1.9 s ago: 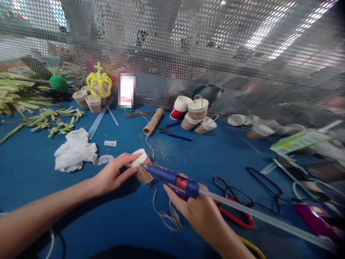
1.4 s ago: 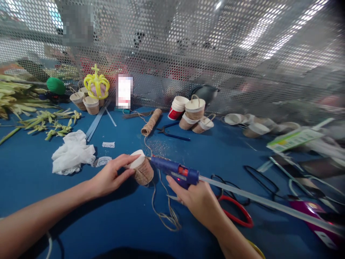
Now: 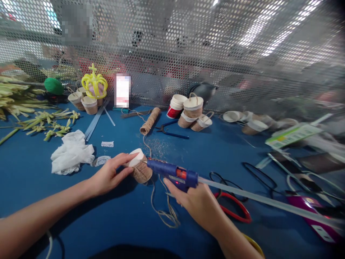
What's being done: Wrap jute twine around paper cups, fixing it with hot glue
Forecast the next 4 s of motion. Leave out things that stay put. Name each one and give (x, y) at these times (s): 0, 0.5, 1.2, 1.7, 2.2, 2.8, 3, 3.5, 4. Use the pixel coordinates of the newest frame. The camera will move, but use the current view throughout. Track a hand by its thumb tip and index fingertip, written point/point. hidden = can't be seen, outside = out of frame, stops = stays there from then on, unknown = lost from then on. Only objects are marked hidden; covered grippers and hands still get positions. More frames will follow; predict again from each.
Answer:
twine-wrapped paper cup: (140, 166) (140, 166) (140, 166) (140, 166) (140, 166) (140, 167) (140, 168) (138, 165) (142, 174)
blue hot glue gun: (175, 173) (175, 172) (171, 179) (175, 169) (174, 163) (183, 147) (181, 146) (179, 152) (179, 152)
left hand: (132, 168)/(140, 154) (132, 168)/(140, 154) (131, 168)/(139, 155) (131, 168)/(139, 154) (131, 168)/(139, 155) (132, 169)/(137, 164) (132, 168)/(136, 165) (132, 168)/(136, 164) (135, 174)/(139, 173)
right hand: (179, 185)/(161, 180) (182, 186)/(160, 180) (169, 187)/(158, 186) (178, 182)/(163, 177) (167, 171)/(168, 178) (177, 150)/(178, 156) (179, 149)/(180, 154) (138, 182)/(142, 182) (151, 166)/(152, 174)

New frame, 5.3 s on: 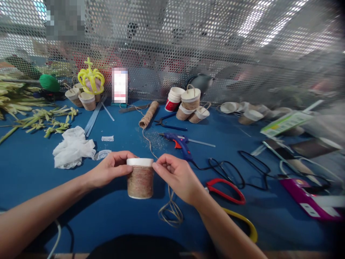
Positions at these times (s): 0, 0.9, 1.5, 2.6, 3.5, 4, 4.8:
twine-wrapped paper cup: (140, 178) (138, 176) (137, 176) (137, 181) (140, 172) (139, 162) (138, 157)
loose jute twine strand: (170, 206) (172, 207) (171, 206) (171, 208) (171, 210) (170, 202) (160, 203)
left hand: (135, 167)/(137, 167) (135, 167)/(135, 168) (135, 166)/(134, 167) (129, 167)/(133, 166) (141, 176)/(141, 178) (134, 162)/(135, 166) (132, 159)/(133, 161)
right hand: (154, 164)/(158, 171) (156, 167)/(163, 175) (156, 167)/(163, 175) (152, 166)/(150, 160) (145, 170)/(148, 174) (152, 165)/(152, 162) (182, 148)/(183, 148)

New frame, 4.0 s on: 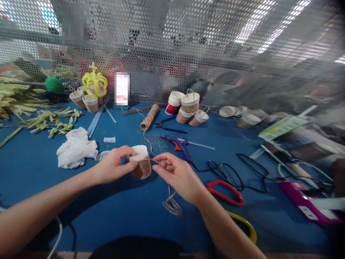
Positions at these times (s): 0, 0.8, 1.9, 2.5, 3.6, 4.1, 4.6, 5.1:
twine-wrapped paper cup: (141, 162) (139, 158) stops
blue hot glue gun: (179, 142) (178, 142) (171, 163) (168, 165) (170, 165) (173, 164) (172, 164) (166, 168)
loose jute twine strand: (171, 201) (161, 203) stops
left hand: (136, 162)/(137, 166) (134, 160)/(134, 161) (135, 157)/(135, 161) (136, 158)/(135, 163) (135, 158)/(135, 160) (134, 159)/(134, 162) (135, 159)/(134, 162) (135, 159)/(138, 157)
right hand: (153, 165)/(153, 162) (182, 149)/(183, 150) (166, 168)/(162, 169) (164, 171)/(163, 175) (165, 171)/(166, 174) (168, 170)/(161, 172) (169, 170)/(163, 174) (161, 171)/(166, 178)

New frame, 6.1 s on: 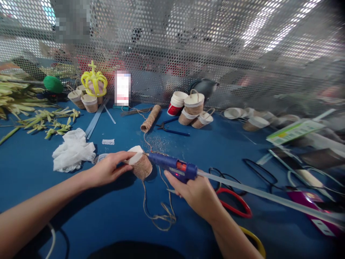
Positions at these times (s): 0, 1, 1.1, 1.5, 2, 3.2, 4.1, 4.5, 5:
blue hot glue gun: (175, 166) (174, 172) (173, 172) (173, 172) (177, 165) (166, 179) (174, 167) (173, 164) (168, 173)
right hand: (176, 176)/(159, 175) (175, 182)/(157, 182) (172, 183)/(157, 184) (170, 185)/(159, 184) (167, 173)/(176, 189) (161, 181)/(162, 183) (173, 179)/(160, 177) (168, 176)/(159, 175) (164, 183)/(155, 182)

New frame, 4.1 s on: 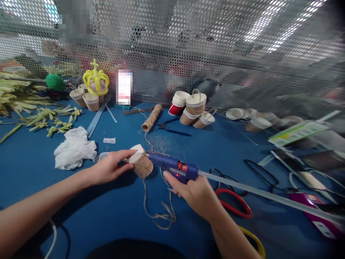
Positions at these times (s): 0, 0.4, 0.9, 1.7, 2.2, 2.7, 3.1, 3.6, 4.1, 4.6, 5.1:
twine-wrapped paper cup: (141, 161) (141, 162) (140, 160) (141, 161) (140, 161) (140, 162) (138, 165) (137, 173) stops
blue hot glue gun: (175, 166) (174, 163) (169, 172) (173, 163) (189, 147) (182, 141) (176, 147) (181, 150) stops
loose jute twine strand: (161, 214) (161, 214) (161, 214) (161, 214) (161, 214) (161, 214) (161, 214) (165, 215) (169, 212) stops
left hand: (133, 165)/(141, 154) (134, 165)/(142, 155) (133, 164)/(141, 153) (134, 165)/(141, 154) (133, 164)/(139, 155) (133, 165)/(139, 154) (132, 166)/(139, 154) (134, 170)/(142, 159) (135, 170)/(143, 162) (136, 174)/(142, 164) (137, 174)/(137, 170)
right hand: (174, 178)/(161, 176) (168, 175)/(160, 175) (165, 183)/(156, 181) (166, 172)/(163, 176) (178, 153)/(178, 153) (177, 147)/(178, 146) (170, 152)/(173, 153) (152, 166)/(151, 172) (154, 165)/(156, 172) (151, 164)/(153, 171) (152, 163)/(153, 170)

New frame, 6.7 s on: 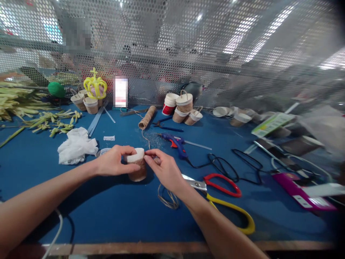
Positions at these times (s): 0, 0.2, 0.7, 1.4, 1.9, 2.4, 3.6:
twine-wrapped paper cup: (136, 165) (136, 166) (138, 165) (141, 170) stops
left hand: (138, 168)/(136, 164) (139, 168)/(138, 166) (139, 169)/(137, 168) (143, 173)/(140, 172) (141, 168)/(141, 164) (135, 167)/(137, 168) (138, 173)/(138, 167)
right hand: (145, 156)/(143, 155) (145, 158)/(145, 158) (149, 161)/(148, 164) (148, 159)/(150, 163) (149, 154)/(150, 157) stops

